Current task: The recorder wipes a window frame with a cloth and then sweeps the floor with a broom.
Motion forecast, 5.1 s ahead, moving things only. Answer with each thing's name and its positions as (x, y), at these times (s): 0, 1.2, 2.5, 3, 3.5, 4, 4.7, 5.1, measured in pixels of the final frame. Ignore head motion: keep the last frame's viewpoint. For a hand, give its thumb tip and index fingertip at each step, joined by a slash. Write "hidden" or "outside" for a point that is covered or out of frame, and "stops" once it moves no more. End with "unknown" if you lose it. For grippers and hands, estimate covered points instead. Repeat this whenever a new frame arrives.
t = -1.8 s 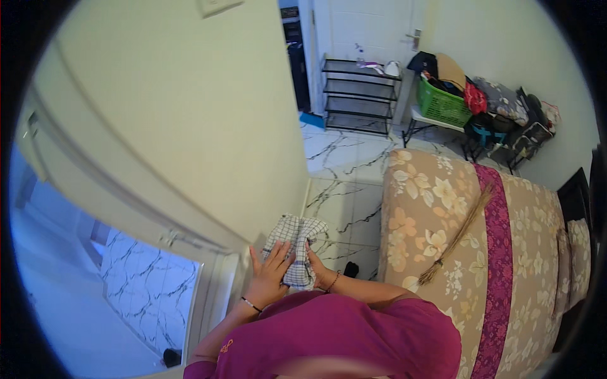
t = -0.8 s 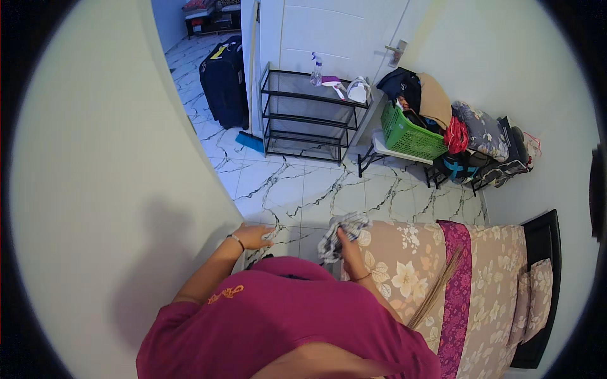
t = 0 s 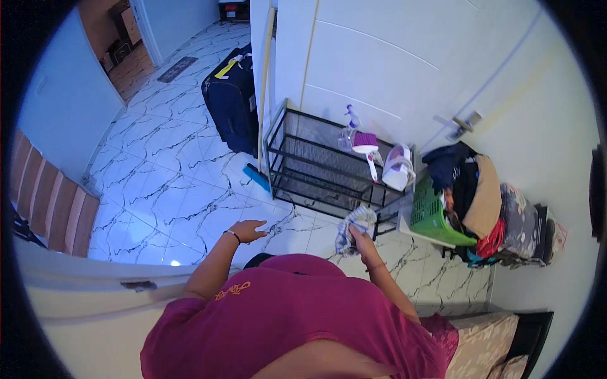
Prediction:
white and blue checked cloth: (355, 227) (310, 130) (310, 130) hidden hidden hidden hidden hidden
teal broom with a long cream handle: (265, 109) (251, 106) (405, 198) (422, 231) (450, 258) (467, 271) (478, 275) (494, 262)
left hand: (266, 237)/(265, 223) (258, 76)/(257, 79) (433, 205)/(430, 214) (473, 234)/(463, 234) (496, 250)/(491, 247) (519, 276)/(513, 274) (514, 273)/(513, 272) (543, 258)/(537, 258)
right hand: (351, 226)/(348, 230) (319, 187)/(320, 185) (377, 292)/(379, 290) (423, 240)/(429, 239) (452, 258)/(448, 266) (464, 272)/(459, 276) (476, 275)/(474, 278) (488, 267)/(486, 266)

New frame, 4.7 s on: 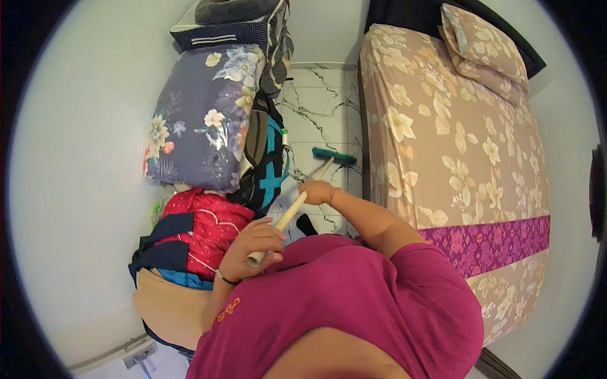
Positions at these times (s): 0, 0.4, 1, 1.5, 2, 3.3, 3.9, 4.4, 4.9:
teal broom with a long cream handle: (295, 207) (263, 190) (299, 98) (309, 71) (297, 79) (281, 142) (278, 188) (311, 101) (310, 77)
left hand: (280, 263)/(277, 255) (212, 230)/(224, 213) (295, 66)/(290, 76) (319, 48)/(312, 54) (299, 47)/(292, 56) (270, 147)/(258, 165) (254, 200)/(240, 213) (321, 108)/(313, 111) (331, 28)/(311, 45)
right hand: (296, 204)/(302, 198) (278, 200)/(278, 197) (302, 127)/(303, 126) (309, 96)/(309, 94) (298, 107)/(299, 106) (287, 161)/(289, 160) (289, 204)/(286, 202) (309, 115)/(312, 112) (316, 110)/(314, 111)

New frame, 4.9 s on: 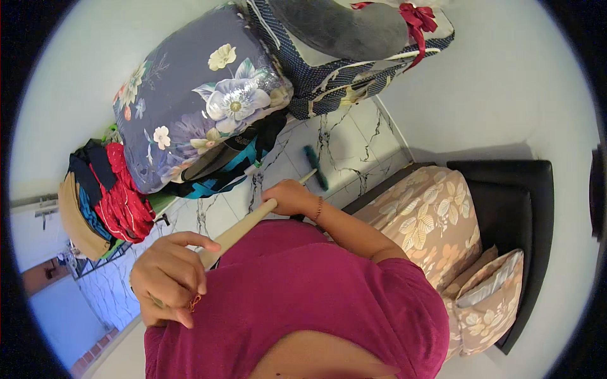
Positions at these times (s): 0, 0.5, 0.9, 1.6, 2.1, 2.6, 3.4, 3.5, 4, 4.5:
teal broom with a long cream handle: (263, 210) (281, 189) (170, 274) (153, 311) (149, 332) (162, 316) (155, 341) (155, 335) (149, 347) (132, 333)
left hand: (195, 319)/(177, 291) (244, 233)/(242, 234) (124, 323)/(133, 325) (129, 354)/(143, 354) outside (125, 350)/(142, 350) (134, 374)/(145, 375) (138, 364)/(147, 367) outside (118, 353)/(124, 354)
right hand: (275, 202)/(274, 201) (298, 181)/(301, 178) (201, 264)/(202, 259) (174, 292)/(177, 285) (187, 324)/(184, 315) (194, 302)/(192, 298) (180, 323)/(178, 319) (176, 320)/(174, 314) (165, 324)/(163, 320) (146, 322)/(147, 316)

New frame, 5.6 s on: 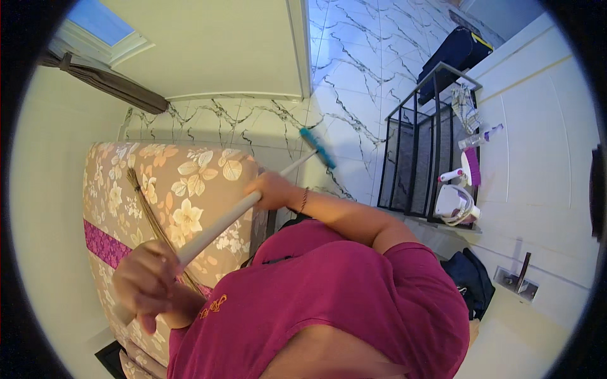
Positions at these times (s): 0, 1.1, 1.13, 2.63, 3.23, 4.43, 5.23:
teal broom with a long cream handle: (247, 204) (219, 133) (224, 130) (154, 91) (130, 102) (105, 117) (91, 127)
left hand: (157, 332)/(171, 303) (181, 142)/(177, 148) (177, 133)/(176, 142) (140, 67)/(134, 76) (93, 83)/(95, 91) (89, 103)/(88, 106) (81, 114)/(80, 116)
right hand: (252, 202)/(256, 196) (232, 146)/(238, 145) (239, 143)/(246, 142) (165, 115)/(176, 109) (155, 124)/(159, 123) (124, 131)/(126, 127) (103, 137)/(105, 133)

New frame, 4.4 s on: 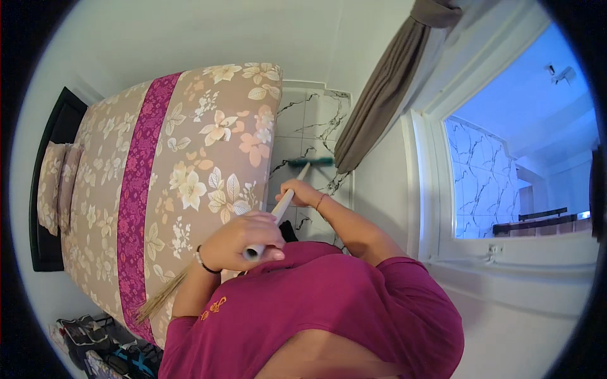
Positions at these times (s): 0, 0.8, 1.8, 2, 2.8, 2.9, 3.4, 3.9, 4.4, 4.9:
teal broom with a long cream handle: (285, 200) (285, 113) (322, 63) (318, 41) (350, 41) (357, 45) (355, 112) (351, 127) (350, 222) (362, 223)
left hand: (280, 257)/(274, 251) (290, 132)/(284, 128) (328, 40)/(321, 38) outside/(309, 3) outside/(361, 5) outside/(370, 7) (367, 57)/(367, 59) (356, 37)/(364, 56) (370, 157)/(365, 159) (410, 190)/(404, 197)
right hand: (277, 201)/(286, 198) (280, 121)/(288, 121) (312, 86)/(318, 88) (309, 75)/(314, 75) (330, 65)/(332, 72) (339, 67)/(340, 75) (346, 134)/(345, 143) (339, 127)/(340, 134) (349, 219)/(347, 227) (350, 217)/(351, 222)

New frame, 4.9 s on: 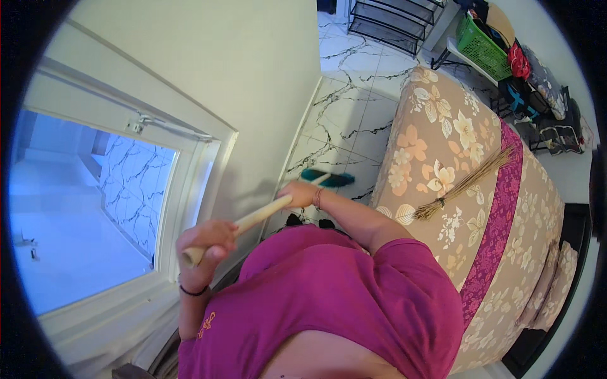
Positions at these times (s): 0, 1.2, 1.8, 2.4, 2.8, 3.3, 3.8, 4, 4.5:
teal broom with a long cream handle: (272, 208) (344, 47) (343, 34) (365, 14) outside (393, 18) outside outside outside
left hand: (216, 251)/(223, 239) (367, 16)/(352, 26) outside outside outside outside outside outside outside
right hand: (280, 208)/(281, 202) (327, 70)/(331, 73) (333, 69)/(333, 68) (364, 45)/(367, 44) (338, 16)/(340, 18) (392, 46)/(395, 47) outside/(328, 2) (331, 1)/(337, 2) outside/(357, 1)

